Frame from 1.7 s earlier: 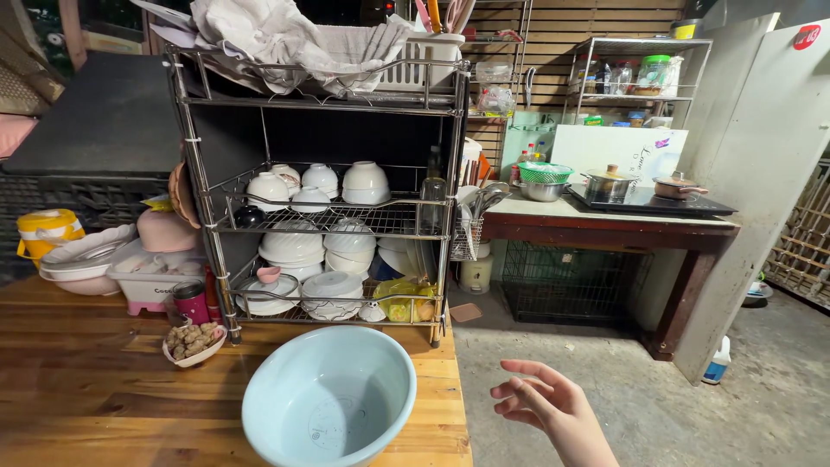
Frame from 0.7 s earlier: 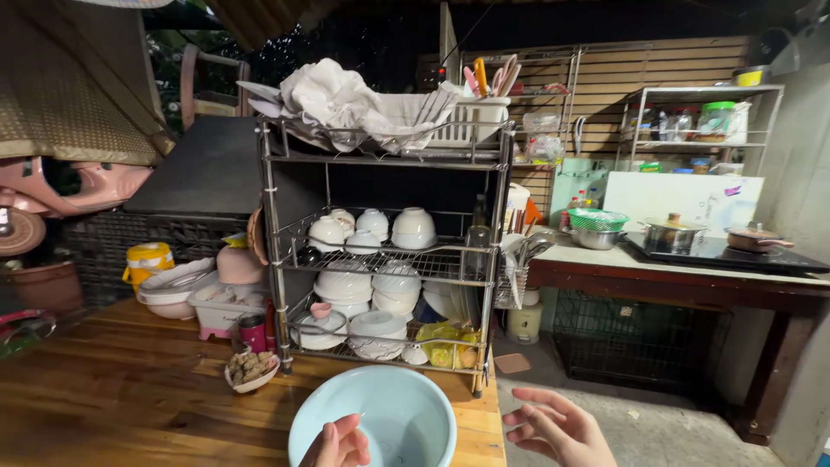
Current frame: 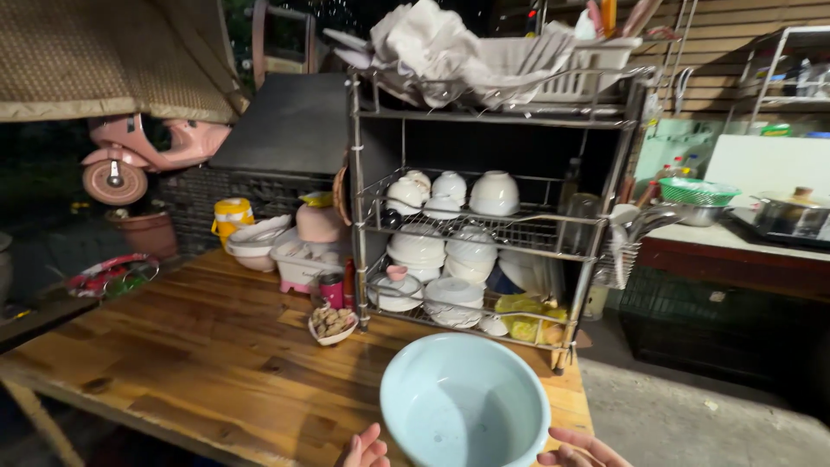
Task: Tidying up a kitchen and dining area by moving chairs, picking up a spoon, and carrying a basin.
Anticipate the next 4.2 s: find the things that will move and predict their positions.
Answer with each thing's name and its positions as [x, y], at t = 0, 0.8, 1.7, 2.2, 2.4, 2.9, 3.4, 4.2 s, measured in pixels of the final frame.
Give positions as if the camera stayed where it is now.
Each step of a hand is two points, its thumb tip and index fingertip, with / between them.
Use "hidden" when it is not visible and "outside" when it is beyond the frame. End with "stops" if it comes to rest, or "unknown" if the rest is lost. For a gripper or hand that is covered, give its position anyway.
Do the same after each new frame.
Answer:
light blue plastic basin: [464, 403] [464, 403] [464, 403] [460, 405] [514, 457] outside outside outside
left hand: [354, 431]/[380, 421] [261, 429]/[274, 417] [380, 457]/[369, 459] [412, 448]/[406, 450] unknown
right hand: [563, 448]/[549, 435] [422, 444]/[416, 438] outside outside outside outside outside outside

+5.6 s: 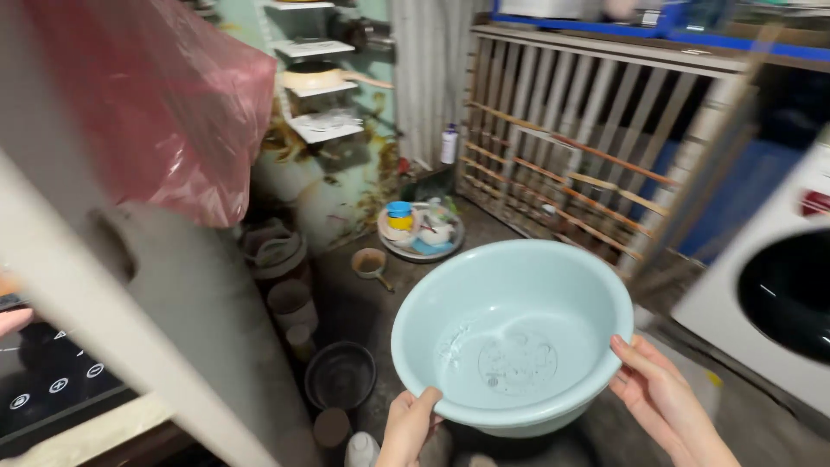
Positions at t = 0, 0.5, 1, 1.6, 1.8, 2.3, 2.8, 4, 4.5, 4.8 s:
light blue plastic basin: [512, 337] [416, 247] [385, 200] [349, 187] [340, 190] [320, 182] [386, 222] [497, 250] [498, 253] [477, 209]
left hand: [434, 395]/[441, 398] [387, 293]/[377, 297] [357, 245]/[358, 261] [309, 267]/[310, 277] [317, 277]/[316, 289] [322, 290]/[319, 296] [352, 274]/[354, 278] [440, 221]/[439, 224] [435, 210]/[433, 213] [424, 183]/[423, 185]
right hand: [621, 341]/[606, 343] [487, 246]/[483, 247] [427, 183]/[423, 183] [350, 190]/[356, 187] [345, 194]/[349, 190] [342, 191]/[338, 190] [410, 203]/[413, 209] [509, 264]/[509, 267] [504, 266]/[506, 273] [485, 201]/[483, 204]

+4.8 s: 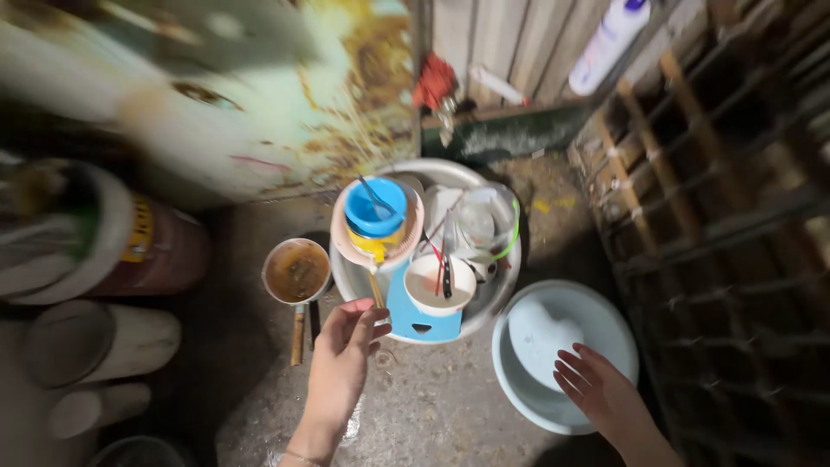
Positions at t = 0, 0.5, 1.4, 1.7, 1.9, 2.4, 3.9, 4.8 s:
left hand: [369, 318]/[376, 305] outside unknown
right hand: [586, 354]/[576, 350] [486, 385]/[447, 352] unknown

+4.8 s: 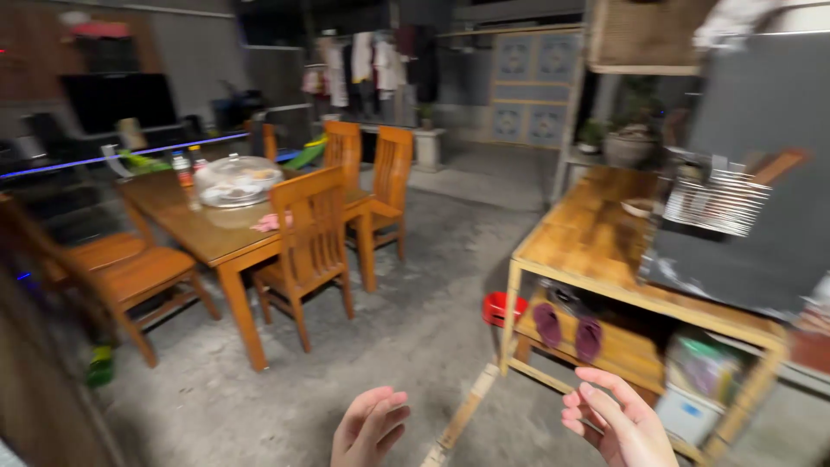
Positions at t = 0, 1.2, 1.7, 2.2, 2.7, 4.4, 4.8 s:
wooden slat-back dining chair: [117, 279] [117, 279] [117, 279] [117, 279] [117, 279] [157, 241] [183, 231]
left hand: [383, 405]/[388, 394] [249, 232]/[252, 227] [114, 241]/[117, 239] [82, 232]/[85, 231] [16, 221]/[15, 229] [106, 174]/[108, 182] [129, 174]/[124, 184]
right hand: [594, 392]/[580, 376] [331, 198]/[326, 200] [204, 199]/[199, 202] [176, 192]/[173, 194] [81, 217]/[82, 212] [153, 230]/[158, 219] [183, 221]/[188, 213]

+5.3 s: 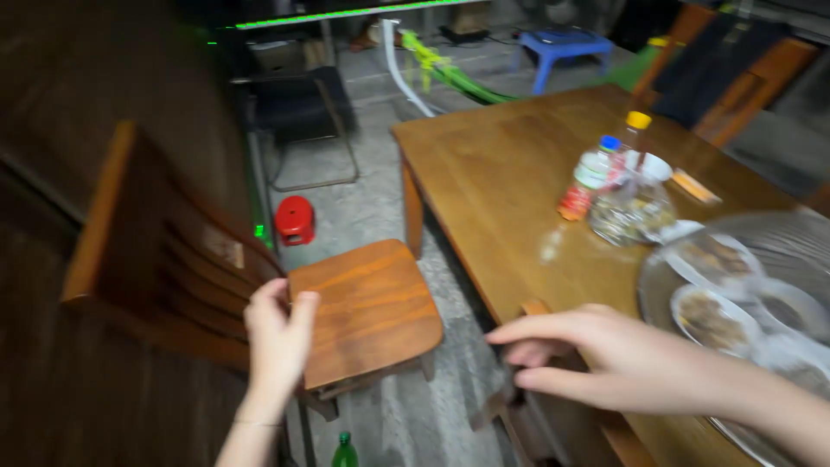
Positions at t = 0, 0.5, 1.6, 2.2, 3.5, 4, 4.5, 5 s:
wooden slat-back dining chair: [279, 311] [270, 313] [363, 307] [361, 286] [374, 275] [408, 215] [427, 236] [418, 183]
left hand: [309, 298]/[291, 287] [99, 271]/[74, 280] [296, 233]/[287, 246] [292, 208]/[292, 205] [269, 183]/[278, 179] [349, 85]/[358, 89] [354, 129]/[361, 132] [373, 91]/[380, 94]
right hand: [533, 379]/[500, 350] [226, 312]/[218, 257] [396, 342]/[376, 301] [364, 316]/[359, 267] unknown

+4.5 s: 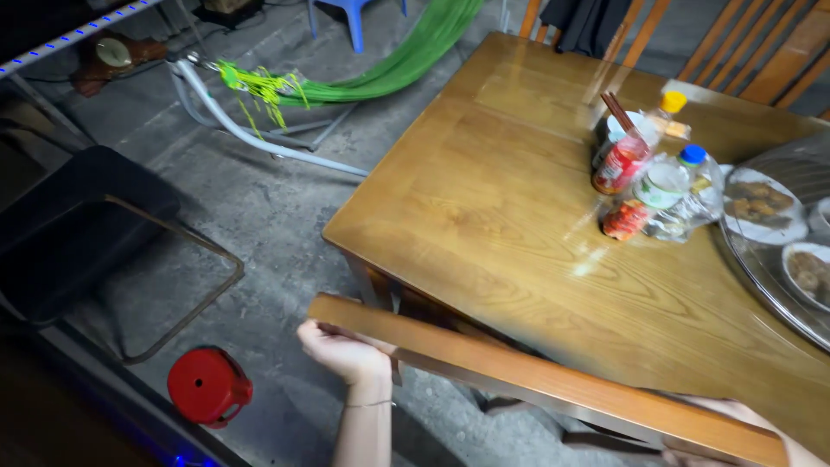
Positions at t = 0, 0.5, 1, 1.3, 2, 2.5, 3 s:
wooden slat-back dining chair: [532, 396] [448, 315] [423, 305] [448, 317] [664, 422] stops
left hand: [310, 321]/[329, 321] [280, 228]/[296, 225] [269, 213]/[292, 196] [284, 227]/[295, 221] outside outside outside/[681, 440]

